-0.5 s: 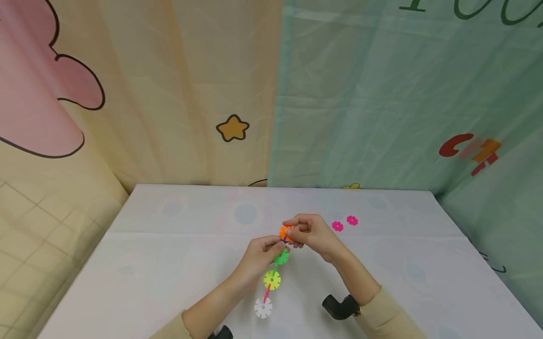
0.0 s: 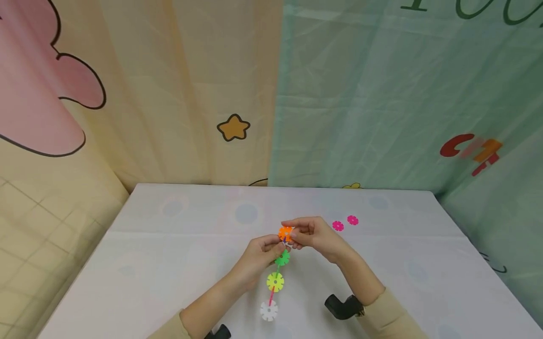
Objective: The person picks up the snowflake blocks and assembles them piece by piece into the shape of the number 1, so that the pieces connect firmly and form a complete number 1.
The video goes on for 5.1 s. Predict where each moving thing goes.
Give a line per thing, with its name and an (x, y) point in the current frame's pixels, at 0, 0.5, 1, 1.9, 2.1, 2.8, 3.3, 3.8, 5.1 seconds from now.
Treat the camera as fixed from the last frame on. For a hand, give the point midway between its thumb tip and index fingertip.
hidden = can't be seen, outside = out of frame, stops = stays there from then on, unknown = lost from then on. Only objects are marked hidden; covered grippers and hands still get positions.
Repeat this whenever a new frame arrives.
right hand: (284, 232) (286, 231) (286, 232) (284, 234) (286, 234) (304, 233) (329, 230) (352, 224) (353, 221)

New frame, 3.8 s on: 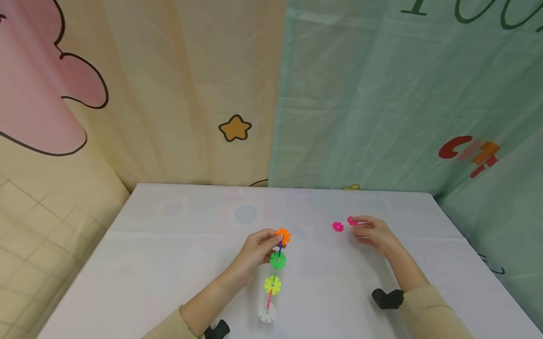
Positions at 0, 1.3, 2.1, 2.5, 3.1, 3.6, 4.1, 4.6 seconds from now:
pink snowflake block: (352, 220) (352, 219) (352, 219) (343, 217) (330, 217) (316, 219) (302, 223) (296, 225)
right hand: (352, 224) (353, 222) (353, 217) (342, 215) (327, 214) (314, 218) (299, 222) (293, 225)

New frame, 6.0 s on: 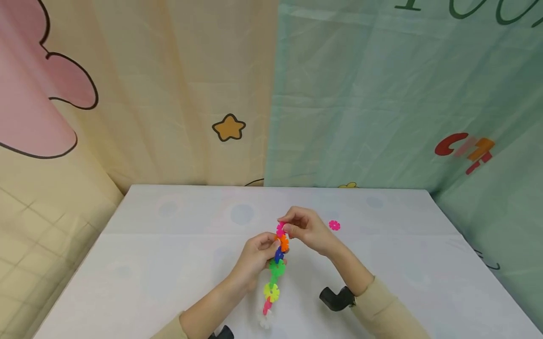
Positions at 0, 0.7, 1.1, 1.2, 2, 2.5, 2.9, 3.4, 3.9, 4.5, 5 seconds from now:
multicolored snowflake block chain: (274, 281) (274, 276) (271, 279) (272, 280) (281, 291) (280, 282) (280, 281) (279, 277) stops
left hand: (281, 243) (280, 238) (283, 243) (284, 243) (289, 239) (282, 232) stops
right hand: (279, 228) (278, 224) (286, 229) (286, 230) (287, 231) (314, 217) (333, 215) (340, 221) (334, 225) (334, 226) (330, 224)

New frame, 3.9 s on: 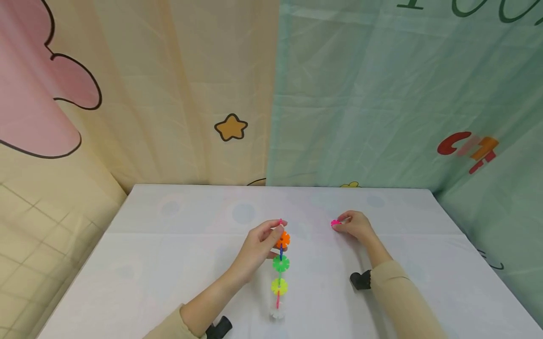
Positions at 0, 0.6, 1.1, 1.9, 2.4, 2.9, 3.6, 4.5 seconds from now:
pink snowflake block: (281, 224) (280, 225) (280, 225) (282, 226) (283, 227) (286, 230) (289, 233) (288, 236)
pink snowflake block: (337, 224) (336, 224) (335, 225) (322, 219) (312, 217) (302, 219) (292, 219) (290, 224)
left hand: (284, 228) (282, 227) (283, 228) (283, 229) (284, 230) (288, 233) (291, 235) (291, 238)
right hand: (336, 225) (336, 226) (332, 224) (321, 216) (310, 214) (299, 215) (289, 215) (286, 223)

